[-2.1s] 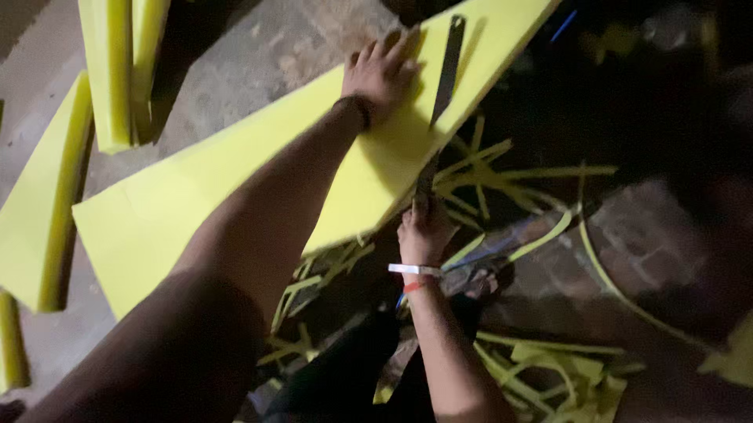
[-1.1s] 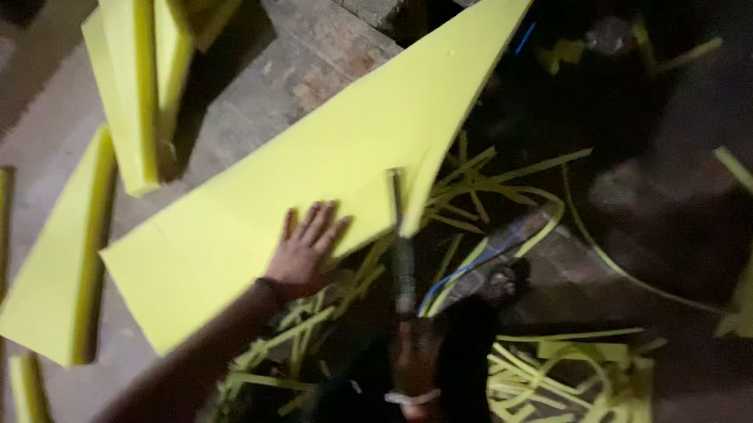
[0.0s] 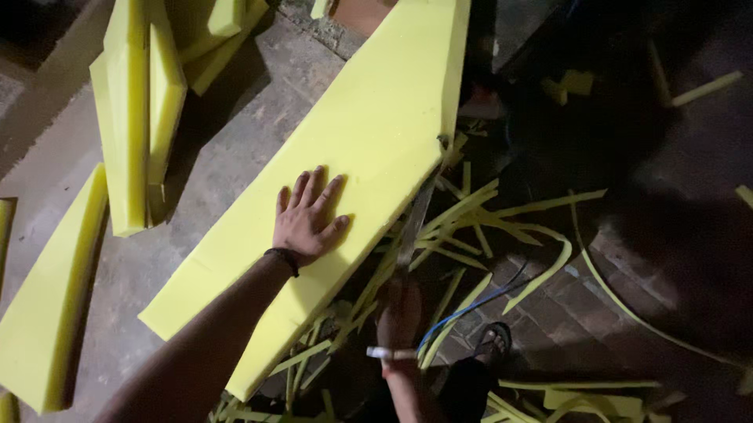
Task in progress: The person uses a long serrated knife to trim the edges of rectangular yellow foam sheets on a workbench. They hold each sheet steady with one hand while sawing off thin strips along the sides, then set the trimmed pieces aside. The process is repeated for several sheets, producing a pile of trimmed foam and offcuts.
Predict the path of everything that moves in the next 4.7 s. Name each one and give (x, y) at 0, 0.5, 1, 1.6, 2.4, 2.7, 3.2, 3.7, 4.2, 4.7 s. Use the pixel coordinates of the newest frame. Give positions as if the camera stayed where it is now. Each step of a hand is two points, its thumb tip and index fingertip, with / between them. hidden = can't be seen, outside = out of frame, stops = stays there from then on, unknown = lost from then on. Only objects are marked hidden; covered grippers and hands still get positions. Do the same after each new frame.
long serrated knife blade: (421, 209) (393, 226) (378, 207) (325, 298) (307, 316) (289, 326) (432, 357) (310, 302) (416, 356) outside
large tapered yellow foam sheet: (335, 176) (330, 186) (310, 215) (300, 214) (296, 246) (288, 244) (284, 248) (308, 229) (378, 277) outside
left hand: (347, 220)/(338, 177) (345, 218)/(336, 175) (291, 280)/(291, 235) (274, 291)/(271, 249) (280, 284)/(287, 242) (257, 278)/(277, 235) (255, 360)/(251, 309) (222, 311)/(199, 271) (276, 377)/(270, 366) outside
right hand: (411, 246)/(408, 257) (382, 274)/(383, 266) (354, 294)/(365, 285) (306, 372)/(318, 361) (273, 404)/(299, 387) outside/(275, 413) outside (307, 378)/(317, 364) outside outside

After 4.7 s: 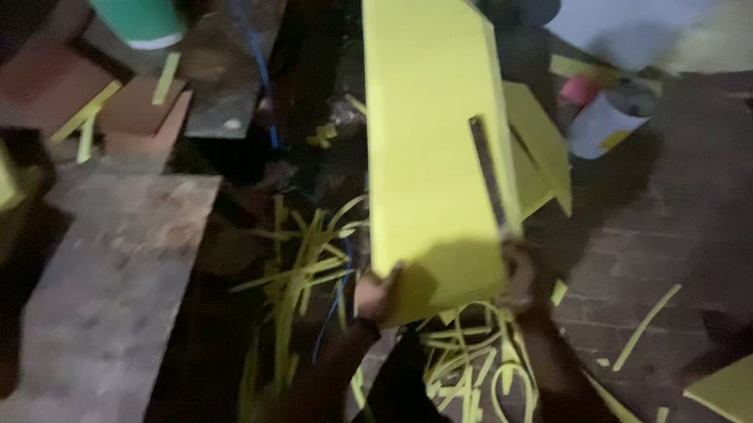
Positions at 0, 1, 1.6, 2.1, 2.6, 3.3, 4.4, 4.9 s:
long serrated knife blade: (489, 179) (209, 191) (105, 258) (119, 243) (176, 186) (265, 174) (277, 205) (233, 251)
large tapered yellow foam sheet: (435, 153) (467, 153) stops
triangular yellow foam piece: outside outside outside outside outside (141, 219) (146, 264) (140, 312)
left hand: (405, 267)/(397, 273) (264, 323)/(257, 320) (29, 345)/outside (26, 307)/(22, 323) (76, 364)/(58, 380) (171, 330)/(156, 331) (220, 265)/(203, 237) (190, 300)/(164, 282)
right hand: (503, 241)/(509, 248) (279, 224)/(279, 229) (177, 269)/(180, 273) (179, 265)/(181, 268) (217, 238)/(222, 242) (286, 221)/(287, 224) (304, 259)/(305, 258) (275, 280)/(272, 291)

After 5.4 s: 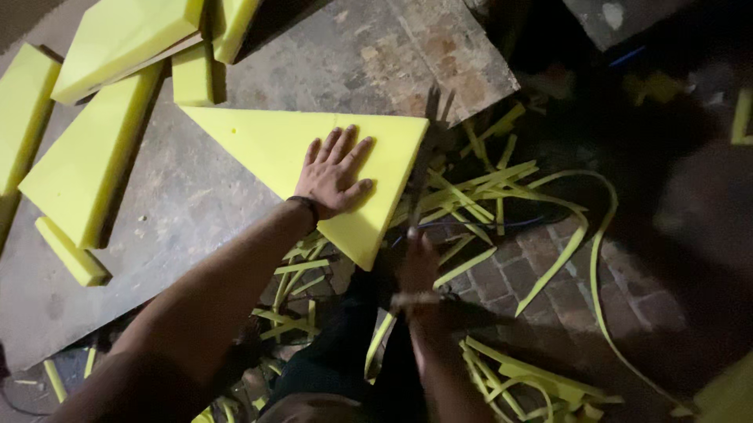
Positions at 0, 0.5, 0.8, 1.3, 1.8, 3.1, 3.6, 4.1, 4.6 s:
long serrated knife blade: (422, 159) (399, 202) (394, 184) (371, 263) (428, 251) (468, 113) (425, 163) (395, 194) (394, 170)
triangular yellow foam piece: (335, 165) (334, 163) (331, 160) (331, 162) (320, 174) (378, 136) (379, 129) (379, 125) (392, 130)
left hand: (371, 183)/(367, 138) (371, 180)/(366, 134) (369, 176)/(366, 131) (369, 170)/(366, 128) (376, 163)/(355, 128) (391, 149)/(385, 104) (390, 146)/(384, 102) (393, 141)/(387, 100) (382, 111)/(388, 82)
right hand: (414, 222)/(411, 223) (389, 260)/(396, 249) (382, 267)/(386, 273) (366, 312)/(369, 305) (405, 301)/(413, 296) (428, 189)/(437, 182) (406, 213)/(414, 205) (372, 240)/(390, 226) (350, 274)/(352, 269)

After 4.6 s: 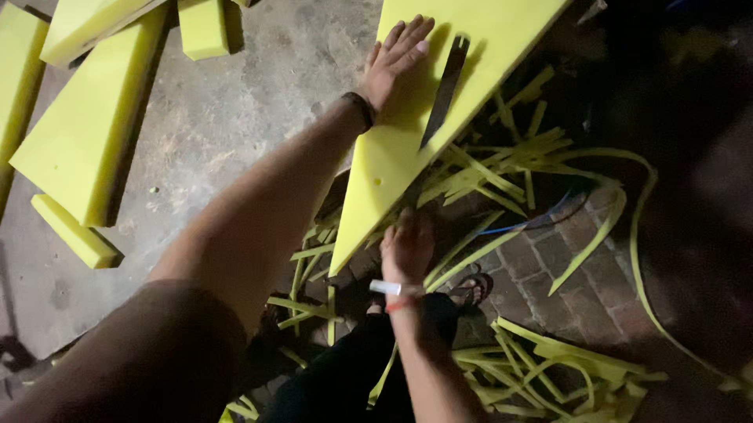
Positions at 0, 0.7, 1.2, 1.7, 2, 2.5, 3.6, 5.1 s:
long serrated knife blade: (434, 127) (365, 243) (361, 231) (520, 225) (549, 178) (675, 137) (567, 11) (429, 168)
triangular yellow foam piece: (435, 76) (439, 84) (441, 88) (432, 78) (414, 115) (387, 111) (398, 132) (398, 116)
right hand: (389, 246)/(388, 242) (337, 311)/(332, 304) (327, 334)/(320, 331) (447, 305)/(446, 301) (500, 273)/(490, 273) (589, 262)/(563, 263) (525, 107)/(512, 113) (395, 257)/(396, 252)

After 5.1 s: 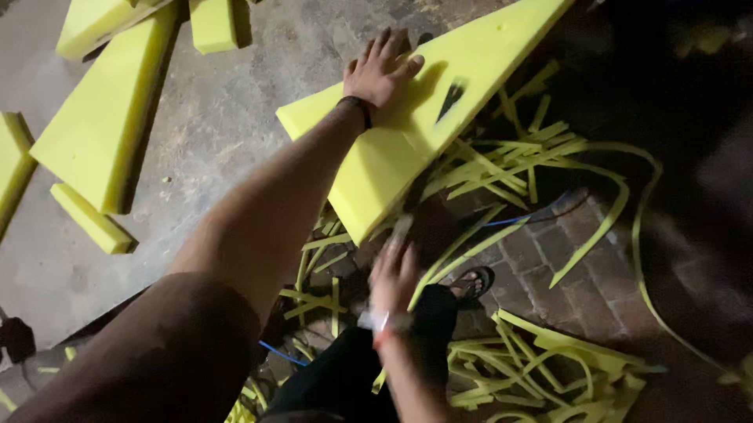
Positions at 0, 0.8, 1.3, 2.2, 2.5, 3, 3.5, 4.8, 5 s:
long serrated knife blade: (428, 162) (404, 177) (379, 221) outside outside (639, 146) outside outside outside
triangular yellow foam piece: (400, 112) (414, 114) (434, 111) (698, 242) outside outside hidden hidden hidden
yellow foam piece with brown backing: (100, 26) (100, 26) (100, 26) (100, 26) (100, 26) (100, 26) (100, 26) (192, 57) (147, 81)
left hand: (422, 63)/(403, 26) (413, 33)/(404, 0) (365, 153)/(335, 84) (661, 328)/(658, 308) outside (429, 146)/(428, 138) outside/(282, 1) (169, 96)/(182, 97) (137, 139)/(144, 139)
right hand: (395, 248)/(396, 244) (367, 264)/(359, 267) (389, 288)/(386, 288) outside outside (599, 236)/(576, 242) (449, 86)/(439, 103) (374, 73)/(370, 90) (359, 67)/(356, 87)

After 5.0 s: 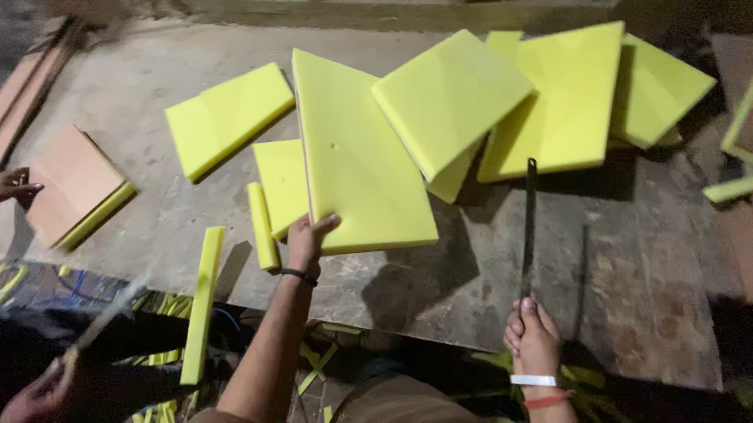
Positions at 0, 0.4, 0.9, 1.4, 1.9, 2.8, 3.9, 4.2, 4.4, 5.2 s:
long serrated knife blade: (529, 229) (489, 204) (504, 216) (563, 261) outside (577, 326) (513, 382) (541, 346) (497, 399) (606, 402)
yellow foam piece with brown backing: (359, 165) (213, 98) (235, 123) stops
short four-sided yellow foam sheet: (453, 100) (453, 100) (453, 100) (442, 111) (530, 298) (503, 315) (499, 307) (500, 307) (490, 315) (540, 330)
left hand: (335, 217)/(335, 213) (236, 155)/(234, 152) (372, 155)/(368, 166) (423, 151)/(421, 153) (430, 270)/(421, 249) (552, 352)/(562, 308) (550, 338)/(566, 305) (556, 336)/(570, 303) (554, 343)/(560, 305) (571, 384)/(582, 325)
right hand: (528, 300)/(514, 306) (500, 272)/(490, 279) (509, 283)/(499, 291) (554, 330)/(537, 335) outside (553, 382)/(542, 379) outside outside/(492, 418) outside outside

